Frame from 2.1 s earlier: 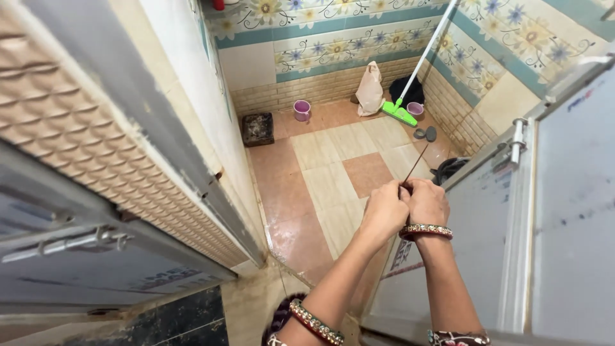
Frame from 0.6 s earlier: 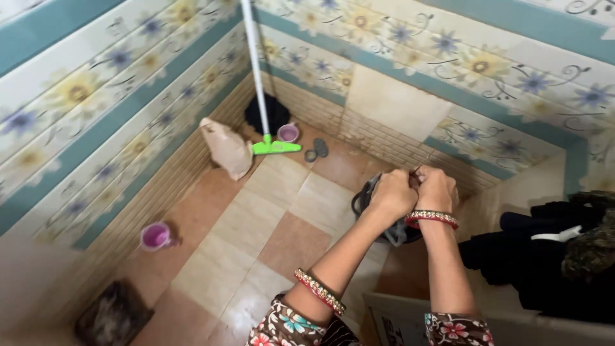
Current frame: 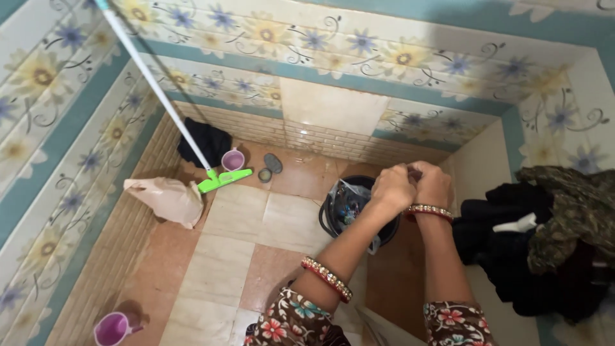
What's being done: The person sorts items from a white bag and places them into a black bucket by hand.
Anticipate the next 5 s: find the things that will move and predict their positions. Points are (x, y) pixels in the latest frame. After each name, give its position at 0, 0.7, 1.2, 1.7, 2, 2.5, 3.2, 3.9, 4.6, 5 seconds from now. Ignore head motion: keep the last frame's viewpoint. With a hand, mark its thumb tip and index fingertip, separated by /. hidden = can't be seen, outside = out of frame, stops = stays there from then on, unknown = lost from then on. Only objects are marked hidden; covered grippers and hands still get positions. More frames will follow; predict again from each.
left hand: (410, 181)/(410, 175) (403, 208)/(404, 197) (383, 275)/(393, 262) outside outside outside outside outside outside outside
right hand: (412, 173)/(409, 168) (407, 200)/(407, 192) (395, 267)/(397, 257) outside outside outside outside outside outside outside

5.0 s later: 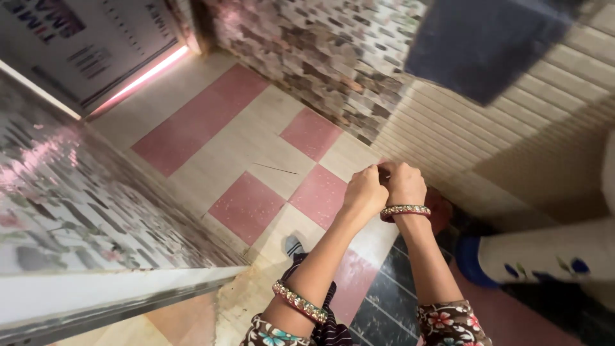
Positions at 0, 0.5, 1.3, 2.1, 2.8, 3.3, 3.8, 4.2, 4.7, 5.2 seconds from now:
thin brown stick: (277, 169) (277, 169) (277, 169) (205, 180) (206, 184) (210, 172) (231, 148) (237, 125) (246, 145) (209, 251)
left hand: (377, 185)/(379, 175) (311, 158)/(313, 151) (231, 179)/(227, 177) (217, 194)/(216, 192) (218, 194)/(213, 190) (217, 186)/(215, 183) (221, 159)/(226, 157) (233, 145)/(228, 138) (256, 171)/(239, 160) (227, 266)/(223, 260)
right hand: (381, 175)/(378, 168) (314, 151)/(312, 148) (240, 180)/(238, 175) (218, 184)/(219, 182) (217, 185)/(213, 180) (217, 176)/(219, 175) (227, 158)/(228, 157) (233, 141)/(235, 137) (247, 160)/(245, 157) (219, 254)/(213, 252)

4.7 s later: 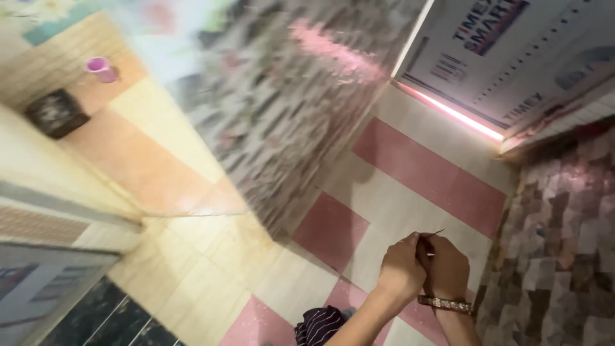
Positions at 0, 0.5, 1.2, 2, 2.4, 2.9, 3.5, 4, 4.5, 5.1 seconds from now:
thin brown stick: (433, 235) (320, 225) (195, 139) (166, 40) (173, 16) outside outside outside outside hidden
left hand: (411, 254)/(419, 233) (313, 244)/(317, 238) (180, 153)/(189, 150) (149, 49)/(157, 47) (158, 23)/(165, 22) outside outside outside outside outside
right hand: (418, 240)/(419, 237) (320, 232)/(320, 225) (188, 152)/(193, 147) (163, 55)/(167, 53) (171, 29)/(175, 28) outside outside outside outside outside

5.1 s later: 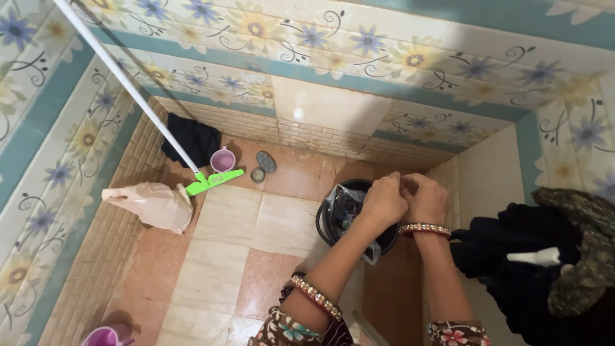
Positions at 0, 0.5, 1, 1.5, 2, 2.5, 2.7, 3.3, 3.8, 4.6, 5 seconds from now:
pale peach-white bag: (154, 206) (154, 206) (154, 206) (154, 206) (154, 206) (154, 206) (140, 191) (144, 190) (202, 155) (343, 138) (373, 157)
left hand: (397, 196)/(397, 185) (325, 179)/(324, 168) (224, 193)/(222, 183) (175, 193)/(173, 184) (149, 196)/(151, 197) (150, 205)/(149, 203) (156, 208)/(151, 205) (166, 204)/(148, 195) (227, 166)/(210, 152) (359, 163)/(355, 137) (386, 182)/(384, 155)
right hand: (404, 187)/(404, 179) (323, 171)/(324, 164) (212, 184)/(213, 180) (168, 186)/(170, 183) (150, 191)/(155, 191) (153, 202)/(161, 187) (155, 201)/(162, 187) (165, 185)/(170, 184) (224, 149)/(234, 154) (368, 139)/(371, 152) (397, 165)/(396, 172)

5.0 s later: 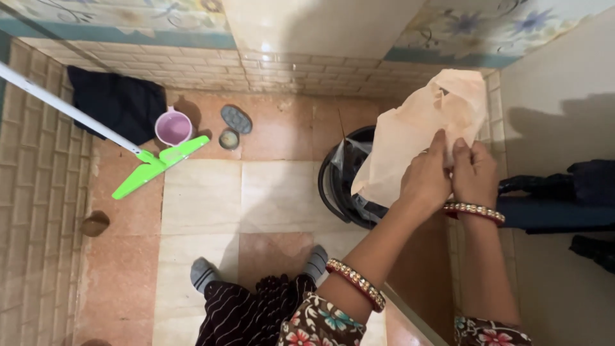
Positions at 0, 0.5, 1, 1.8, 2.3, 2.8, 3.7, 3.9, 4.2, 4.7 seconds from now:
pale peach-white bag: (421, 133) (381, 174) (377, 183) (378, 199) (372, 199) (381, 205) (367, 206) (366, 204) (367, 200) (374, 197)
clear plastic bag: (354, 173) (354, 173) (354, 173) (354, 173) (354, 173) (354, 173) (354, 173) (353, 178) (357, 177) (366, 184)
left hand: (446, 171)/(438, 128) (391, 206)/(390, 187) (361, 212)/(356, 200) (356, 203)/(355, 190) (359, 186)/(359, 179) (368, 176)/(370, 172) (373, 220)/(377, 205) (379, 230)/(388, 207) (386, 224)/(393, 203) (386, 225)/(391, 209)
right hand: (460, 141)/(453, 150) (394, 196)/(399, 200) (363, 204)/(371, 203) (354, 224)/(357, 214) (353, 212)/(372, 181) (353, 212)/(360, 197) (377, 217)/(381, 214) (390, 225)/(399, 217) (397, 227)/(406, 217) (416, 214)/(421, 214)

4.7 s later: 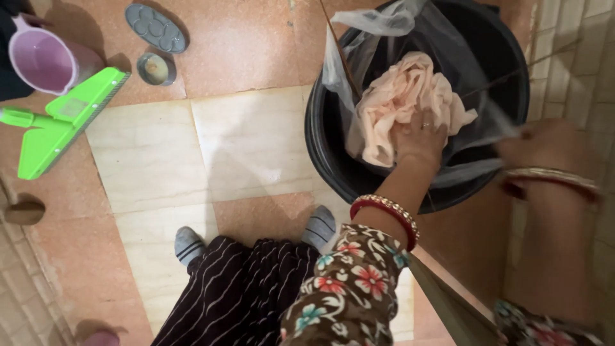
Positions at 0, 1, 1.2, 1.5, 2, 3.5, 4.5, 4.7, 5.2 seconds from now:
pale peach-white bag: (408, 104) (422, 115) (434, 126) (428, 123) (440, 127) hidden (404, 206) (404, 206) hidden
clear plastic bag: (408, 82) (442, 118) (442, 118) (442, 118) (442, 118) (442, 118) (442, 118) (442, 118) hidden
left hand: (430, 156)/(442, 125) (413, 143)/(411, 133) (389, 168)/(387, 149) (391, 169)/(388, 148) (422, 184)/(414, 169) (364, 289)/(301, 178) (60, 306)/outside (106, 217)/(43, 182) (158, 138)/(143, 127)
right hand: (504, 139)/(515, 137) (412, 172)/(412, 127) (387, 155)/(385, 112) (394, 143)/(387, 111) (400, 145)/(396, 114) (364, 204)/(360, 150) (94, 212)/(102, 186) (107, 188)/(115, 161) (172, 117)/(174, 112)

